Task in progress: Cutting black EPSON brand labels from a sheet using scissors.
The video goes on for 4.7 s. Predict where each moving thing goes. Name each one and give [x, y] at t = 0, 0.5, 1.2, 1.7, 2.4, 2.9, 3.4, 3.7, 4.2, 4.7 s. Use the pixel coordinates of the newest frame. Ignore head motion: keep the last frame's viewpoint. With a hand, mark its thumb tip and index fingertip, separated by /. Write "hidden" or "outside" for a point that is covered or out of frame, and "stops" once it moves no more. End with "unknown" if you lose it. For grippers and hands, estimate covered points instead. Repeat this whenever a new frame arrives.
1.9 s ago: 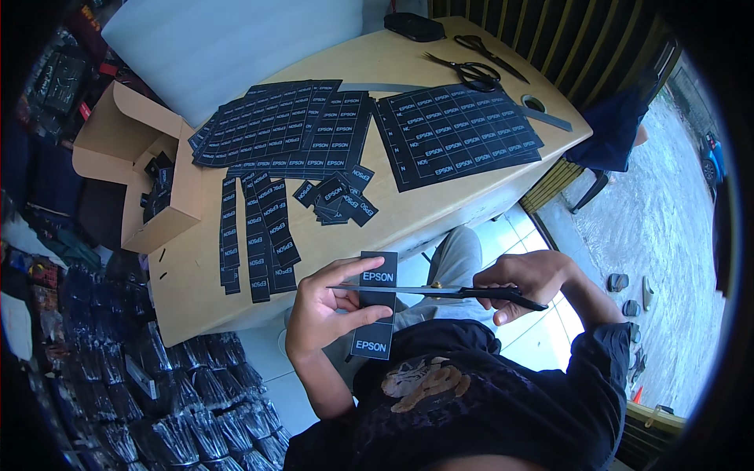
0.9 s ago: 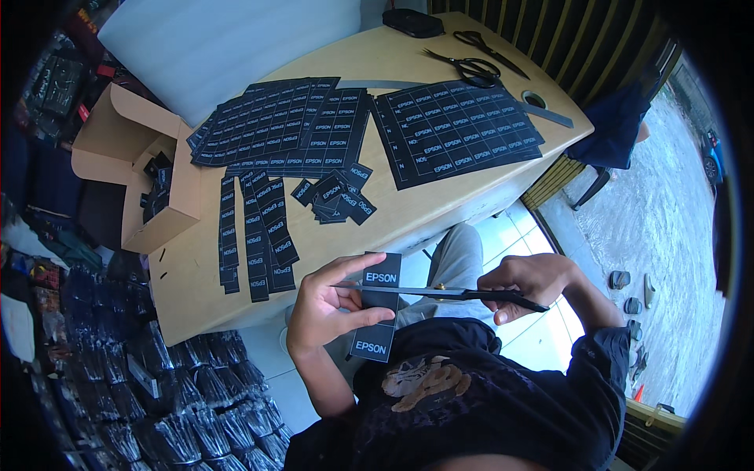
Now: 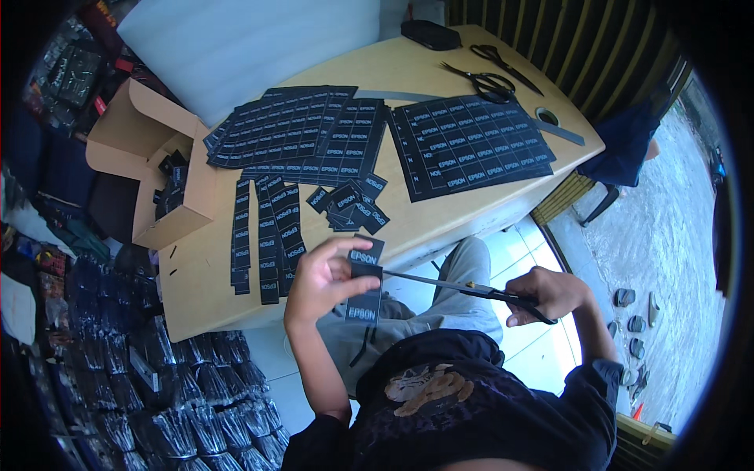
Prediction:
large black-handled scissors with brass pivot: [474, 290] [462, 265] [409, 201] [458, 272] [454, 297] [451, 299] [450, 299] [450, 299] [452, 302] [466, 293]
short black EPSON label strip: [364, 292] [348, 241] [385, 275] [356, 266] [385, 293] [391, 294] [390, 295] [390, 295] [392, 298] [373, 287]
left hand: [374, 283]/[367, 243] [354, 235]/[339, 185] [395, 292]/[385, 264] [370, 284]/[349, 244] [388, 317]/[390, 269] [396, 322]/[398, 272] [395, 322]/[398, 273] [393, 323]/[397, 274] [394, 326]/[398, 278] [376, 303]/[378, 266]
right hand: [508, 329]/[521, 311] [483, 320]/[499, 303] [397, 283]/[412, 265] [490, 327]/[482, 298] [505, 339]/[495, 312] [502, 335]/[495, 312] [500, 334]/[497, 313] [501, 332]/[502, 315] [499, 333]/[508, 315] [507, 329]/[516, 308]

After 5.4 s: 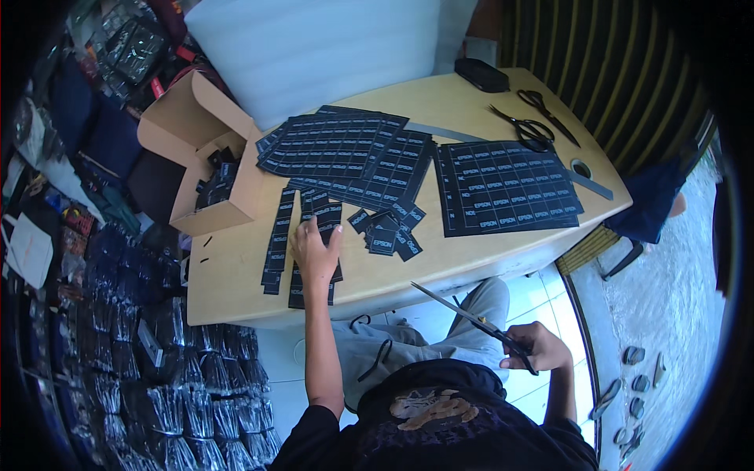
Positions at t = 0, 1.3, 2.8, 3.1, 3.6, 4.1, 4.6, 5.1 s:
large black-handled scissors with brass pivot: [481, 323] [401, 273] [414, 231] [404, 232] [424, 233] [410, 247] [401, 236] [453, 262]
long black EPSON label strip: [330, 235] [386, 310] [412, 305] [403, 320] [392, 305] [369, 287] [387, 280] [371, 274]
left hand: [339, 229]/[317, 215] [391, 323]/[389, 302] [407, 318]/[408, 282] [404, 309]/[401, 289] [363, 277]/[363, 269] [355, 299]/[349, 292] [390, 328]/[385, 313] [400, 318]/[385, 296]
right hand: [501, 368]/[510, 354] [396, 332]/[408, 317] [412, 312]/[404, 274] [410, 306]/[405, 289] [401, 310]/[413, 290] [406, 312]/[416, 300] [396, 302]/[407, 291] [448, 325]/[451, 312]

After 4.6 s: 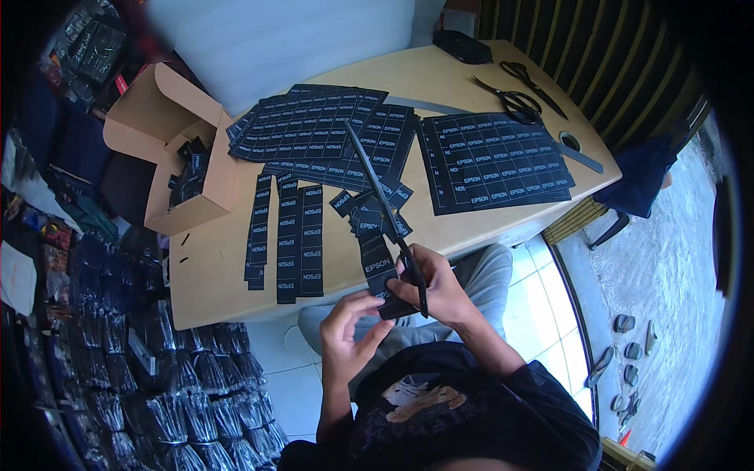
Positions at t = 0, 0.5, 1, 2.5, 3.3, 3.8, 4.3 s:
large black-handled scissors with brass pivot: [390, 217] [447, 241] [438, 329] [429, 328] [430, 330] [437, 320] [414, 282]
long black EPSON label strip: [379, 266] [361, 261] [353, 265] hidden [355, 262] [363, 265] [379, 284]
left hand: [386, 315]/[379, 300] [395, 303]/[376, 281] [391, 299]/[369, 275] unknown
right hand: [390, 287]/[401, 274] [447, 309]/[447, 294] [454, 378]/[452, 366] [453, 369]/[450, 366] [449, 364]/[452, 367] [454, 359]/[446, 358] [413, 337]/[414, 323]

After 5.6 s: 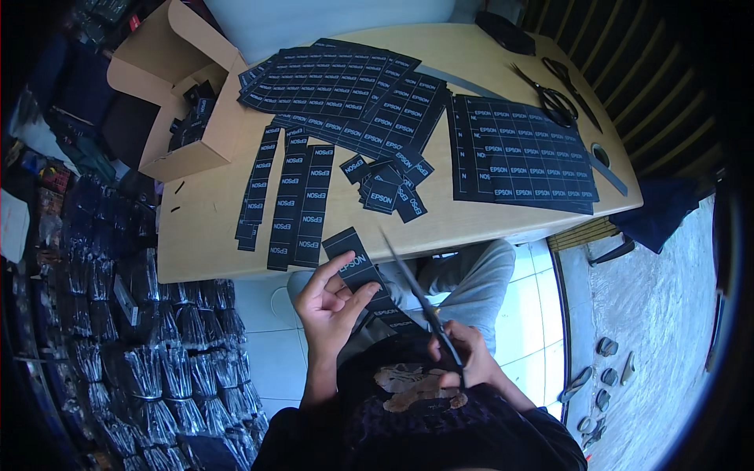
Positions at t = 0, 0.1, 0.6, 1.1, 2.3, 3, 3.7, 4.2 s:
large black-handled scissors with brass pivot: [428, 310] [453, 303] [471, 321] [458, 327] [457, 322] [456, 319] [456, 318] [489, 300]
long black EPSON label strip: [365, 280] [357, 275] [372, 293] [390, 308] [392, 304] [393, 302] [394, 301] [374, 247]
left hand: [374, 283]/[351, 253] [367, 291]/[347, 257] [373, 327]/[372, 273] [387, 341]/[401, 289] [389, 338]/[403, 283] [390, 336]/[406, 274] [391, 336]/[408, 272] [382, 258]/[382, 219]
right hand: [436, 385]/[438, 347] [459, 388]/[453, 339] [522, 391]/[500, 343] [513, 390]/[494, 346] [511, 384]/[492, 343] [502, 369]/[499, 343] [500, 363]/[500, 344] [512, 351]/[520, 330]

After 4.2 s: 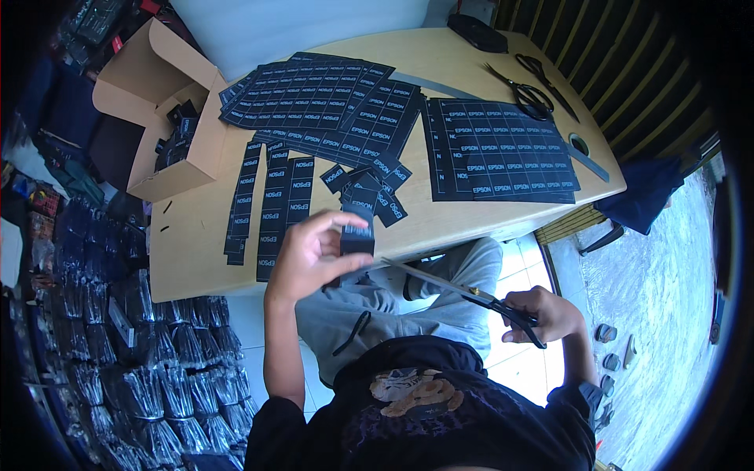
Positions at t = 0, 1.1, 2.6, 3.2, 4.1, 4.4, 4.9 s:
large black-handled scissors with brass pivot: [476, 296] [431, 207] [458, 298] [456, 307] [447, 311] stops
long black EPSON label strip: [356, 253] [377, 266] [335, 266] [366, 310] [377, 310] stops
single black EPSON label: [357, 215] [379, 169] stops
left hand: [365, 263]/[362, 225] [393, 290]/[361, 225] [347, 296]/[337, 237] [369, 321]/[380, 263] [381, 328]/[396, 271] stops
right hand: [503, 344]/[510, 323] [401, 284]/[420, 265] [502, 366]/[486, 318] [510, 366]/[489, 328] [504, 364]/[484, 329] [503, 364]/[484, 328] [498, 358]/[493, 333]

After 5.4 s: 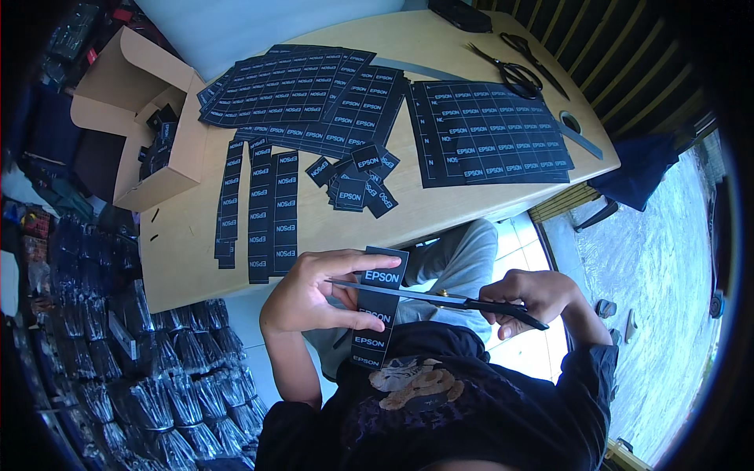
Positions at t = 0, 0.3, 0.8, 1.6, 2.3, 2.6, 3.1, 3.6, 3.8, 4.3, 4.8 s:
large black-handled scissors with brass pivot: [448, 300] [447, 300] [487, 270] [436, 198] [408, 214] [442, 252] [443, 289] [436, 293] [436, 298] [429, 301] [429, 301]
long black EPSON label strip: [377, 307] [378, 305] [362, 243] [384, 252] [339, 247] [320, 272] [328, 289] [344, 302] [342, 302] [351, 308] [353, 310]
left hand: [378, 326]/[393, 261] [378, 323]/[393, 257] [360, 230]/[359, 195] [390, 262]/[389, 201] [359, 263]/[345, 230] [333, 274]/[308, 235] [341, 299]/[331, 247] [356, 312]/[357, 257] [353, 314]/[355, 260] [362, 319]/[365, 267] [364, 320]/[369, 267]
right hand: [500, 343]/[497, 321] [497, 341]/[497, 321] [517, 325]/[518, 308] [419, 283]/[437, 257] [395, 292]/[416, 259] [455, 342]/[464, 281] [499, 357]/[479, 309] [498, 357]/[478, 314] stops

